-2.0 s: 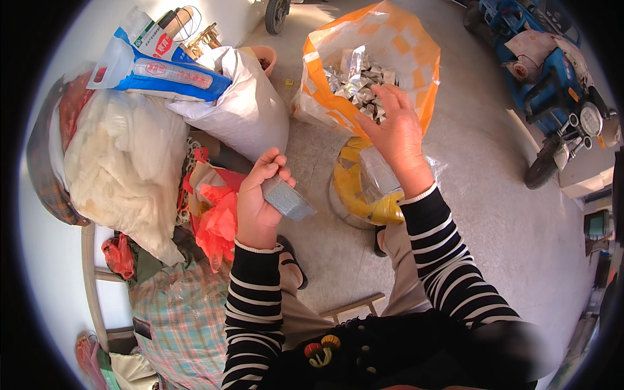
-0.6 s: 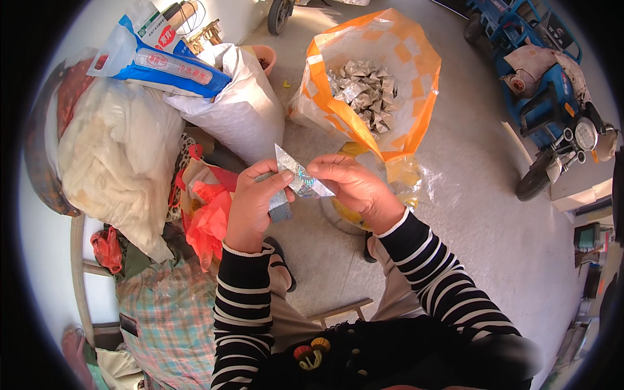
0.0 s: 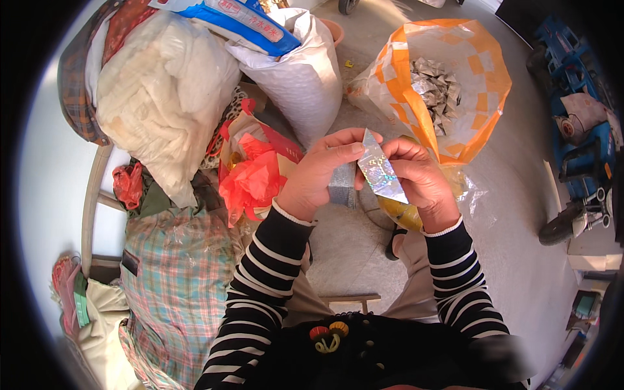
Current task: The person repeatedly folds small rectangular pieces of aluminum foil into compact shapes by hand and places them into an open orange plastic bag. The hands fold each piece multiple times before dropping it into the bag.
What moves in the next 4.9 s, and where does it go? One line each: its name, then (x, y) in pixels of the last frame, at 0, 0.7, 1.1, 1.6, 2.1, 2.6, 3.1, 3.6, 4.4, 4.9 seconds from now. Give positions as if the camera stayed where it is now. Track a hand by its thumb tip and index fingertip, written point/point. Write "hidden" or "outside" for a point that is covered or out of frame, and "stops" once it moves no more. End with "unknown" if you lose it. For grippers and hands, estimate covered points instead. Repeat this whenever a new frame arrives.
stack of silver foil sheets: (341, 183) (332, 177) (341, 179) (347, 171) (340, 172) (329, 165) (337, 180) (338, 179) (329, 184) (331, 181)
silver foil piece: (381, 170) (363, 146) (375, 144) hidden hidden hidden hidden hidden hidden hidden
silver foil piece: hidden hidden hidden hidden hidden (368, 130) (365, 148) (370, 158) (371, 155) (366, 150)
left hand: (361, 147)/(373, 144) (324, 132)/(329, 149) (342, 134)/(347, 145) (338, 133)/(343, 119) (332, 134)/(336, 118) (322, 123)/(326, 119) (354, 145)/(355, 143) (358, 154)/(359, 151) (332, 143)/(341, 146) (331, 134)/(337, 142)
right hand: (384, 165)/(380, 159) (398, 154)/(388, 151) (409, 157)/(403, 154) (384, 161)/(381, 147) (361, 174)/(356, 165) (384, 141)/(385, 139) (381, 148)/(374, 145) (383, 152)/(372, 151) (421, 157)/(393, 150) (393, 159)/(389, 154)

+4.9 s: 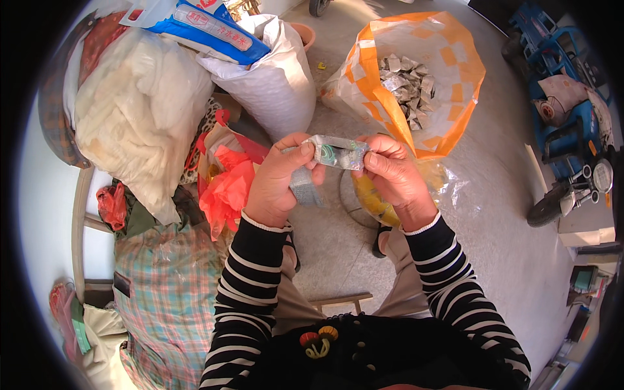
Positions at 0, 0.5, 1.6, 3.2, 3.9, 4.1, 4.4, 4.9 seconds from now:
stack of silver foil sheets: (305, 187) (311, 178) (311, 180) (307, 188) (303, 176) (307, 177) stops
silver foil piece: hidden hidden (320, 139) (334, 152) (328, 140) (389, 87) hidden hidden
left hand: (300, 140)/(308, 147) (300, 139)/(303, 124) (317, 136)/(321, 140) (295, 144)/(304, 152) (291, 128)/(303, 120) (298, 140)/(305, 122) stops
right hand: (365, 159)/(361, 154) (392, 117)/(407, 104) (342, 162)/(346, 154) (372, 155)/(356, 148) (354, 183)/(359, 174) (391, 129)/(400, 124) (352, 168)/(349, 155) (340, 162)/(338, 165)

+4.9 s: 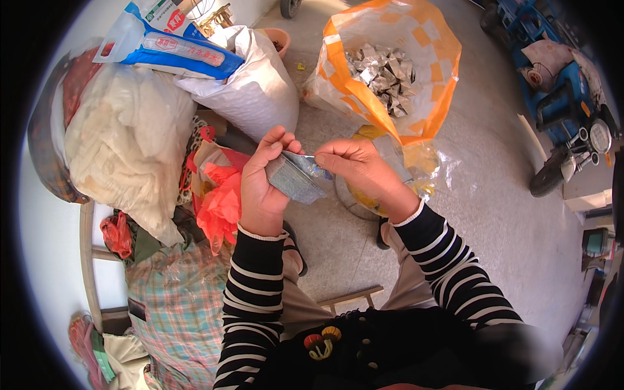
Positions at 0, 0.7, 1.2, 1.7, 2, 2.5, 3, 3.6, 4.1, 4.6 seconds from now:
stack of silver foil sheets: (294, 180) (293, 186) (295, 190) (290, 196) (290, 193) (297, 195) (289, 184) (297, 191) (303, 184) (296, 185)
silver foil piece: (311, 166) (313, 154) (321, 164) (332, 189) (308, 159) (314, 150) (343, 114) hidden hidden hidden
left hand: (277, 145)/(279, 129) (300, 152)/(300, 149) (307, 161)/(307, 159) (295, 164)/(307, 159) (265, 153)/(275, 156) (275, 151)/(281, 163) (262, 138)/(285, 139) (287, 160)/(290, 142) (288, 150)/(287, 136) (283, 152)/(283, 135)
right hand: (320, 163)/(319, 165) (330, 150)/(327, 148) (332, 155)/(325, 157) (333, 173)/(322, 173) (349, 149)/(332, 151) (347, 147)/(351, 162) (368, 128)/(375, 119) (353, 349)/(363, 329) (330, 185)/(332, 169) (323, 168)/(321, 168)

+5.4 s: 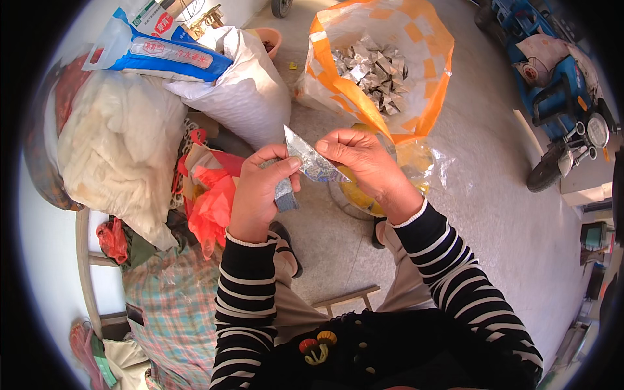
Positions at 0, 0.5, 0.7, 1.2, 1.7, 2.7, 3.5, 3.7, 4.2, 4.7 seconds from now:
stack of silver foil sheets: (284, 193) (284, 195) (281, 199) (278, 200) (276, 192) (286, 185) (275, 181) (280, 189) (281, 194) (280, 196)
silver foil piece: (312, 159) (308, 164) (316, 186) (293, 163) (290, 160) hidden hidden hidden hidden hidden
silver foil piece: hidden hidden hidden hidden hidden hidden (300, 151) (297, 150) (310, 169) (311, 174)
left hand: (294, 160)/(295, 156) (293, 158)/(297, 154) (281, 165)/(296, 156) (249, 160)/(260, 172) (256, 145)/(271, 150) (269, 153)/(270, 137) (257, 150)/(260, 134) (278, 151)/(285, 151) (298, 164)/(299, 163) (293, 163)/(299, 158)
right hand: (321, 147)/(318, 153) (324, 167)/(317, 164) (326, 183)/(314, 178) (335, 160)/(322, 161) (319, 173)/(322, 164) (307, 176)/(300, 171) (319, 155)/(322, 153) (319, 159)/(323, 160) (318, 154)/(314, 162) (325, 178)/(319, 173)

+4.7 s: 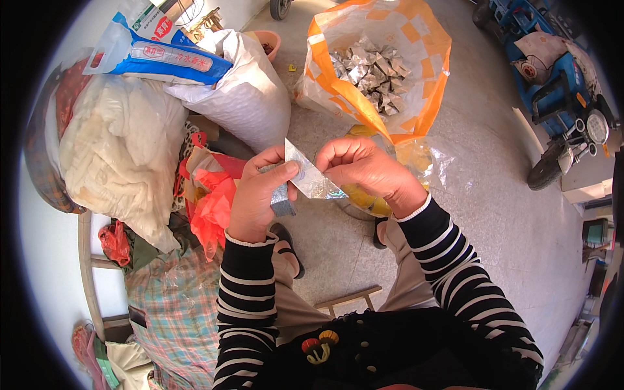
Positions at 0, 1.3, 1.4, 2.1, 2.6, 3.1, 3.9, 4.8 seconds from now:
silver foil piece: (311, 175) (288, 150) (290, 144) hidden hidden hidden hidden hidden
silver foil piece: hidden hidden hidden hidden (299, 131) (315, 167) (315, 195) (303, 156)
left hand: (293, 165)/(299, 160) (255, 140)/(268, 147) (257, 141)/(268, 142) (271, 154)/(271, 138) (267, 149)/(273, 144) (297, 161)/(299, 161) (277, 177)/(287, 171) (266, 158)/(271, 167)
right hand: (325, 179)/(319, 174) (315, 180)/(322, 169) (319, 180)/(323, 172) (304, 181)/(302, 175) (320, 149)/(324, 146) (322, 150)/(317, 155) (324, 186)/(312, 186) (334, 147)/(329, 152)

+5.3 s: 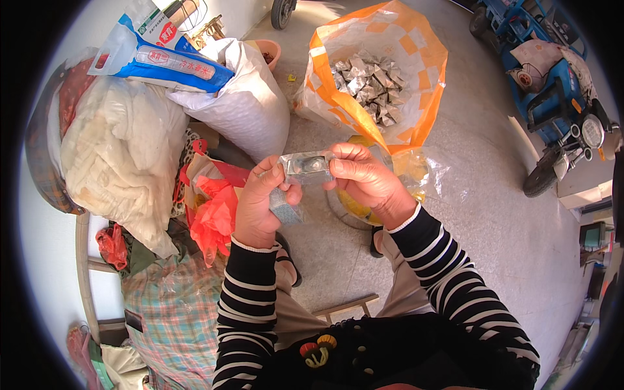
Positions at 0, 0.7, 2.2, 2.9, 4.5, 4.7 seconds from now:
stack of silver foil sheets: (284, 206) (284, 200) (285, 185) (298, 202) (286, 197) (279, 194)
silver foil piece: (306, 166) (298, 142) (318, 200) (314, 159) hidden hidden
silver foil piece: hidden hidden hidden hidden (301, 183) (304, 145)
left hand: (274, 167)/(278, 177) (291, 167)/(290, 170) (307, 183)/(302, 189) (303, 169)/(303, 156) (268, 167)/(270, 148) (259, 160)/(262, 152)
right hand: (336, 162)/(324, 157) (322, 171)/(323, 168) (315, 174)/(311, 170) (328, 144)/(327, 144) (309, 182)/(308, 183) (323, 156)/(326, 157)

